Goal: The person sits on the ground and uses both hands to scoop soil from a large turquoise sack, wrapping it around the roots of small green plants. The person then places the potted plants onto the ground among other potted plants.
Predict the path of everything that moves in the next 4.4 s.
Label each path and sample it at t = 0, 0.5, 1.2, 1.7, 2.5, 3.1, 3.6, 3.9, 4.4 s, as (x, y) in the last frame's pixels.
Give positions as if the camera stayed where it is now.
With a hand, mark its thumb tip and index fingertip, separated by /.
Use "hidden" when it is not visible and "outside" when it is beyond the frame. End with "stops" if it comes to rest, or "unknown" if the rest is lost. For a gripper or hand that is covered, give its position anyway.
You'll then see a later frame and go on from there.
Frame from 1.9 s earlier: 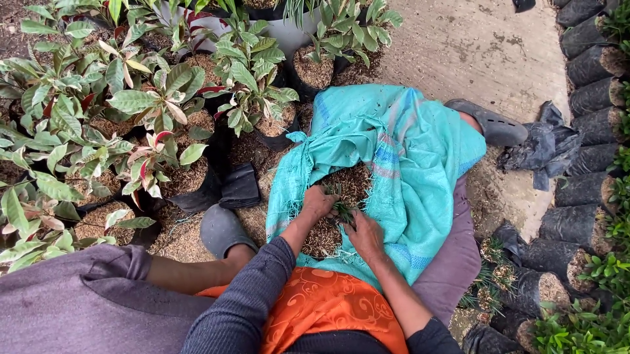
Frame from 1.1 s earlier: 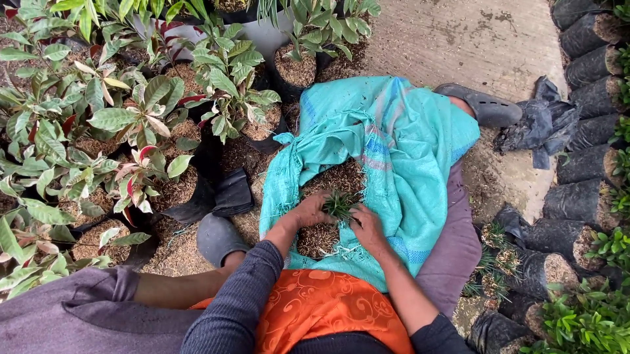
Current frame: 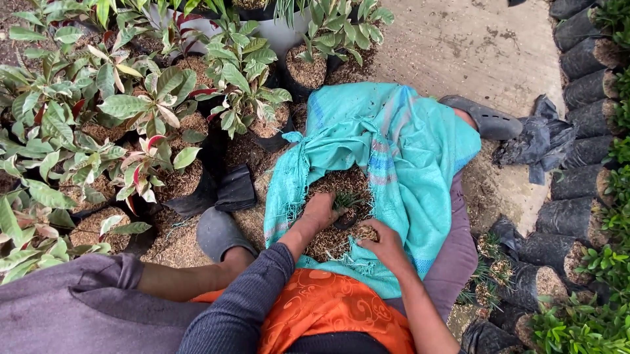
small spiky green plant in black polybag: (345, 207) (345, 208) (349, 208) (347, 201) (342, 207) (337, 216) (348, 220) (348, 217) (339, 206)
left hand: (340, 213)/(334, 206) (340, 213)/(333, 209) (341, 213)/(338, 206) (349, 211)/(339, 176) (335, 192)/(334, 191) (335, 210)/(333, 210) (339, 231)/(344, 201) (338, 227)/(348, 202) (337, 215)/(334, 206)
right hand: (359, 243)/(360, 223) (353, 213)/(360, 196) (356, 217)/(361, 204) (357, 205)/(361, 194) (351, 196)/(345, 182) (345, 204)/(343, 198) (359, 229)/(359, 230) (337, 267)/(331, 257) (351, 227)/(355, 217)

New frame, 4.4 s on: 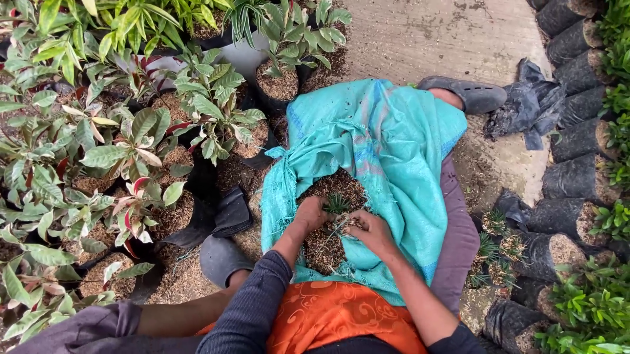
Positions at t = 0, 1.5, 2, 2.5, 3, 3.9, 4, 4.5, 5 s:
small spiky green plant in black polybag: (336, 208) (335, 207) (331, 214) (332, 215) (331, 219) (329, 220) (329, 220) (332, 219) (325, 217)
left hand: (334, 218)/(331, 210) (326, 215)/(328, 206) (329, 221)/(330, 207) (319, 223)/(314, 213) (316, 220)/(317, 213) (323, 234)/(319, 237) (323, 234)/(319, 236) (316, 225)/(305, 221) (311, 224)/(306, 230)
right hand: (348, 229)/(351, 217) (347, 228)/(344, 218) (340, 224)/(339, 217) (347, 220)/(349, 207) (346, 218)/(345, 204) (330, 234)/(334, 219) (330, 231)/(330, 211) (340, 236)/(332, 233) (323, 224)/(333, 210)

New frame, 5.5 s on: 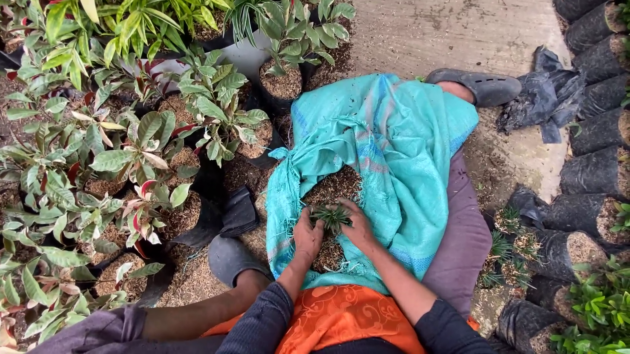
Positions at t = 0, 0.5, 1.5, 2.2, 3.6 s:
left hand: (321, 222)/(316, 212) (318, 222)/(317, 212) (329, 224)/(327, 220) (328, 232)/(329, 226) (325, 222)/(321, 211)
right hand: (332, 224)/(331, 208) (337, 223)/(328, 212) (352, 202)/(342, 190) (339, 213)/(337, 198) (356, 214)/(349, 199)

